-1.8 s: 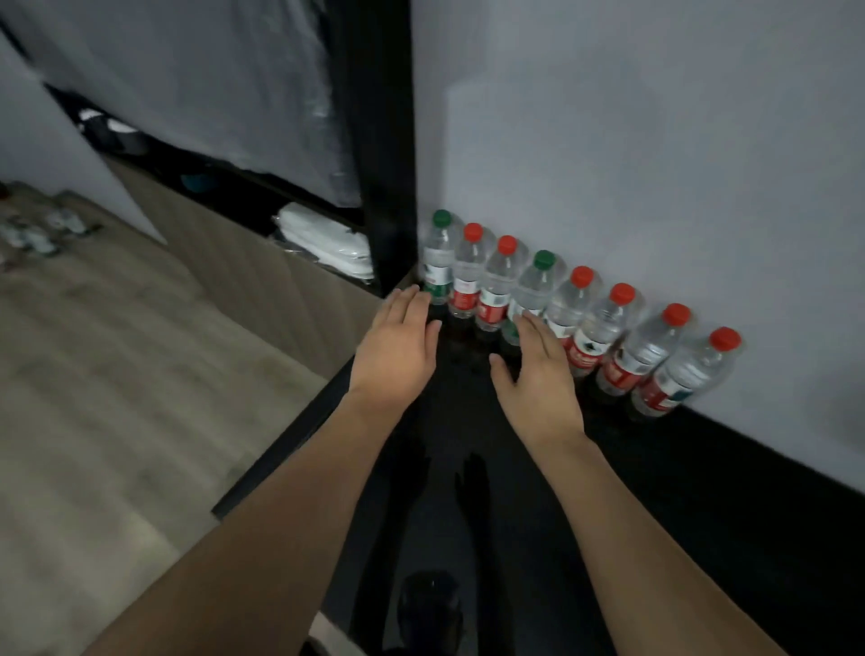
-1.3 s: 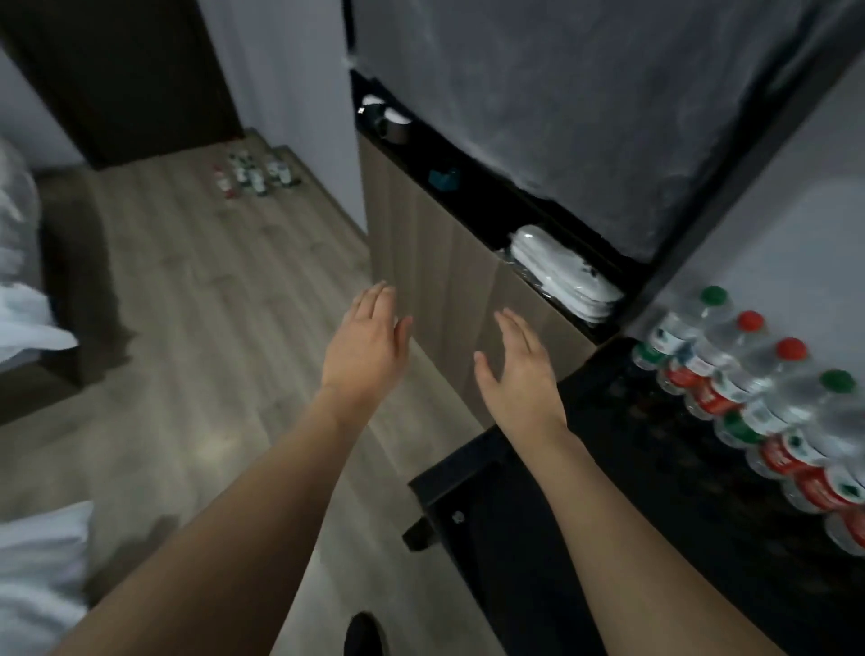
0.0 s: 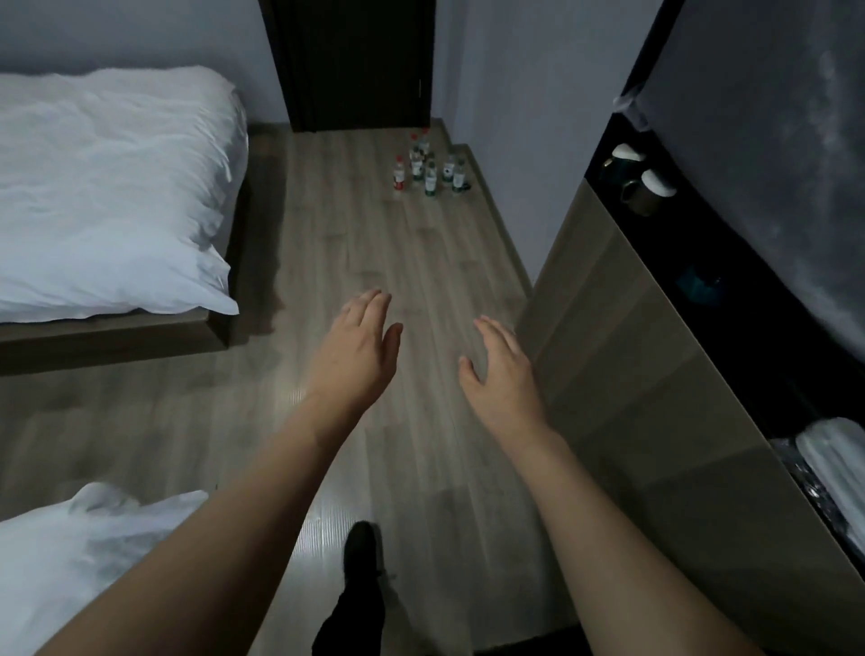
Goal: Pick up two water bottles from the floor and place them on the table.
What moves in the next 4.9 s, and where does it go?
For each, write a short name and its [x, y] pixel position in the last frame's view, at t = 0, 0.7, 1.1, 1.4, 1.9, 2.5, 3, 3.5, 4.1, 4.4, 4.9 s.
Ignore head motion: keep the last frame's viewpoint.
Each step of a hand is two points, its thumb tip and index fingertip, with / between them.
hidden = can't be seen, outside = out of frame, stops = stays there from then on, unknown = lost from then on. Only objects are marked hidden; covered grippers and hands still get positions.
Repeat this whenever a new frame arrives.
left hand: [394, 324]/[382, 299] [334, 160]/[327, 146] [362, 93]/[356, 83] [353, 66]/[347, 58] [359, 25]/[357, 20] [379, 3]/outside [380, 25]/[378, 24] [392, 125]/[390, 123] [399, 158]/[398, 156] stops
right hand: [464, 353]/[478, 311] [390, 184]/[404, 163] [410, 115]/[420, 101] [396, 87]/[406, 76] [397, 43]/[407, 35] [416, 21]/[420, 16] [417, 29]/[423, 29] [424, 138]/[429, 137] [426, 162]/[432, 159] stops

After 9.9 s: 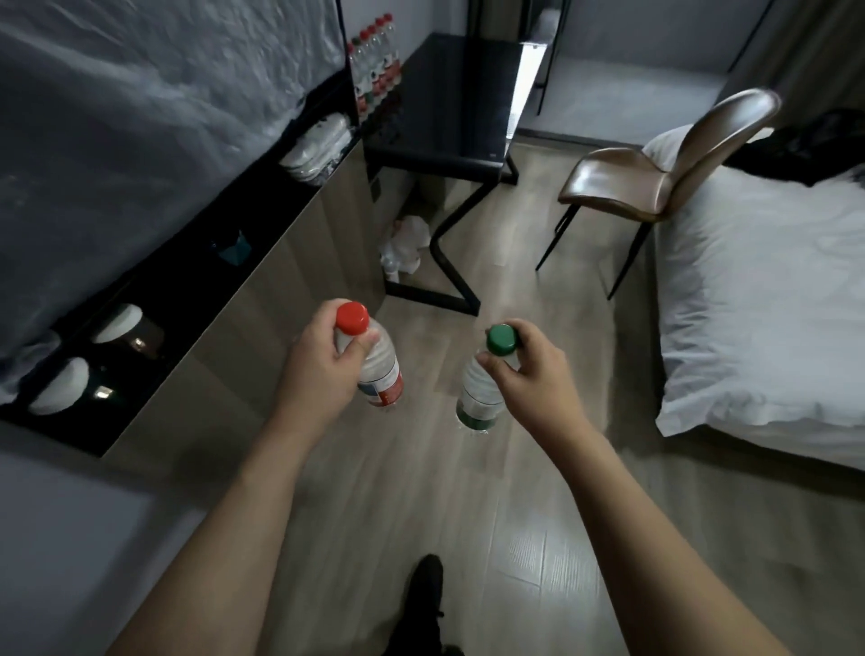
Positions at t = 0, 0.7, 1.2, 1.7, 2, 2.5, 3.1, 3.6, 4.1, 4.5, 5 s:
red-capped water bottle: [374, 360] [461, 232] [511, 160] [534, 110] [551, 98] [572, 70] [561, 41] [547, 20] [498, 8] [461, 19] [437, 34]
green-capped water bottle: [484, 381] [529, 264] [569, 190] [580, 134] [594, 123] [609, 96] [590, 63] [573, 43] [518, 27] [474, 30] [438, 46]
left hand: [374, 331]/[361, 312] [475, 192]/[469, 178] [530, 114]/[526, 103] [550, 66]/[546, 59] [572, 55]/[567, 50] [593, 29]/[589, 24] [578, 1]/outside outside outside outside outside
right hand: [478, 353]/[490, 335] [534, 211]/[544, 201] [580, 134]/[588, 125] [591, 80]/[597, 72] [608, 67]/[613, 62] [624, 44]/[629, 37] [602, 14]/[605, 9] outside outside outside [443, 3]/outside

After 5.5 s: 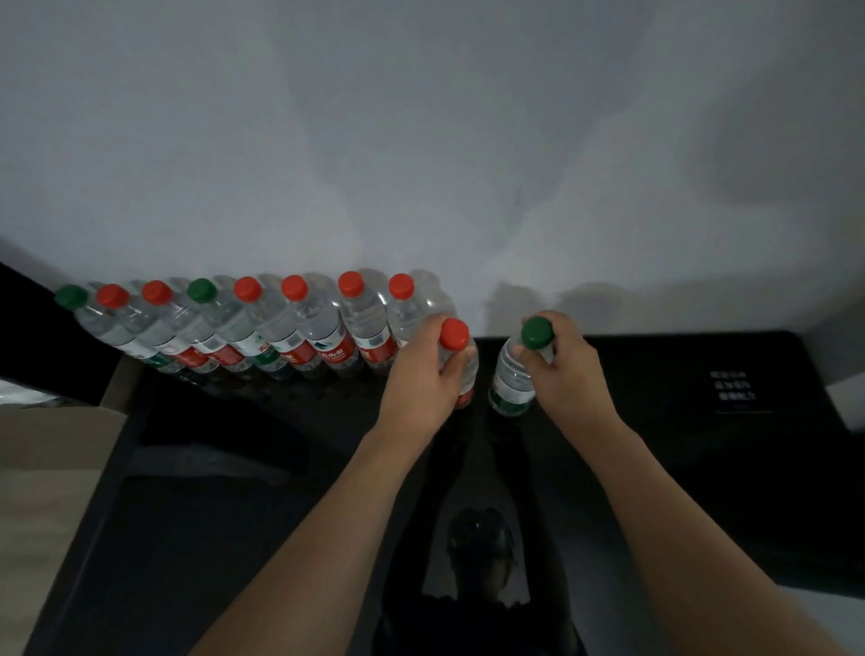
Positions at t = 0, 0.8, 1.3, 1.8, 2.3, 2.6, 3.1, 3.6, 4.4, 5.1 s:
red-capped water bottle: [458, 365] [454, 319] [461, 313] [460, 324] [460, 324] [460, 324] [460, 324] hidden hidden hidden
green-capped water bottle: [519, 369] [495, 323] [498, 321] [507, 321] [507, 321] [507, 321] [507, 321] hidden hidden hidden
left hand: [471, 348]/[466, 329] [468, 291]/[460, 277] [473, 293]/[456, 264] [396, 343]/[377, 304] [126, 455]/[88, 413] outside outside outside outside outside
right hand: [515, 348]/[524, 326] [494, 297]/[499, 273] [501, 301]/[514, 266] [454, 353]/[467, 299] [203, 445]/[208, 384] [89, 504]/[88, 434] outside outside outside outside

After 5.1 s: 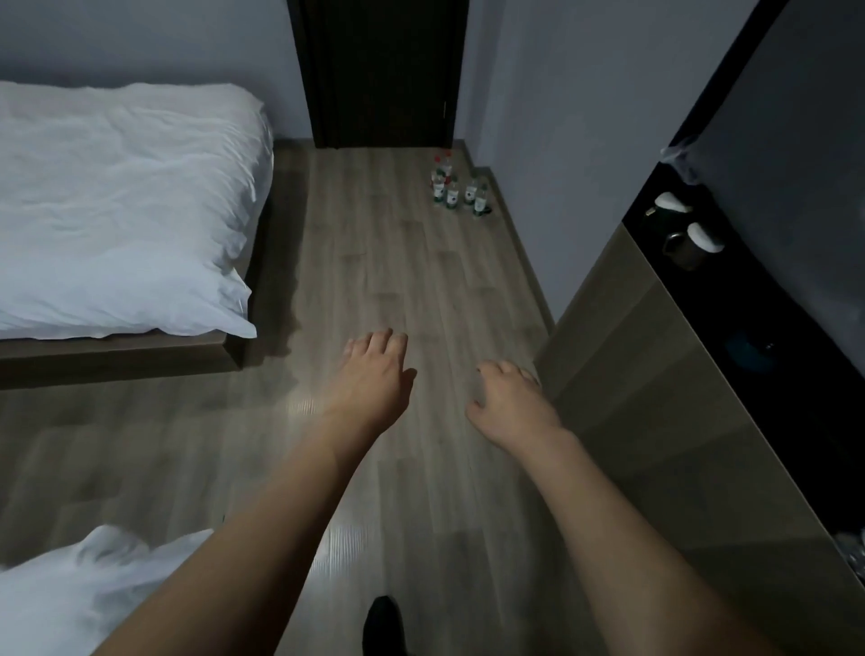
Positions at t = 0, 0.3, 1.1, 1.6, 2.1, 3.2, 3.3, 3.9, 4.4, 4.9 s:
left hand: [411, 367]/[400, 337] [421, 314]/[412, 287] [426, 186]/[418, 167] [391, 124]/[387, 111] [396, 80]/[392, 69] [355, 24]/[353, 18] [359, 21]/[357, 15] [375, 1]/outside outside [428, 16]/[435, 14]
right hand: [473, 401]/[484, 372] [477, 342]/[487, 320] [475, 207]/[481, 198] [435, 146]/[444, 141] [434, 102]/[440, 99] [387, 46]/[393, 46] [389, 43]/[396, 43] [399, 21]/[405, 22] [407, 12]/[415, 17] [438, 29]/[447, 33]

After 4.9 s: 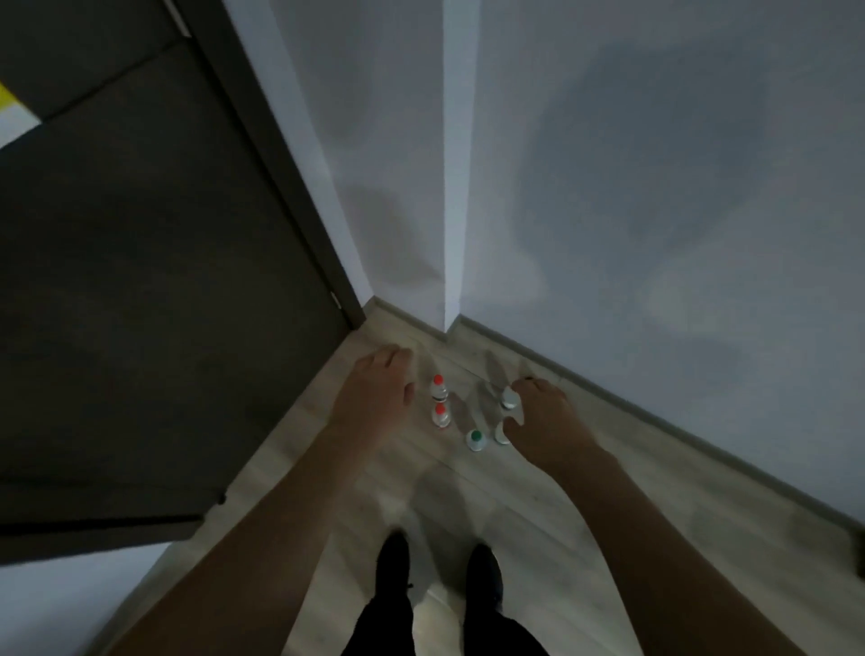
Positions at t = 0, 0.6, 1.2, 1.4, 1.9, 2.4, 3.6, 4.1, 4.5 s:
red-capped water bottle: [441, 415] [441, 415] [444, 419] [444, 420] [444, 418] [441, 408] [541, 431] [731, 608] outside
green-capped water bottle: [476, 440] [476, 440] [474, 440] [473, 441] [472, 441] [488, 422] [608, 509] outside outside
left hand: [411, 382]/[406, 348] [436, 409]/[438, 390] [441, 418]/[445, 405] [440, 416]/[444, 408] [439, 418]/[443, 409] [433, 399]/[438, 385] [555, 420]/[551, 420] outside/[811, 641] outside
right hand: [507, 418]/[513, 390] [468, 434]/[475, 418] [473, 441]/[477, 429] [472, 442]/[475, 433] [475, 439]/[477, 432] [500, 413]/[498, 401] [654, 523]/[665, 512] outside outside

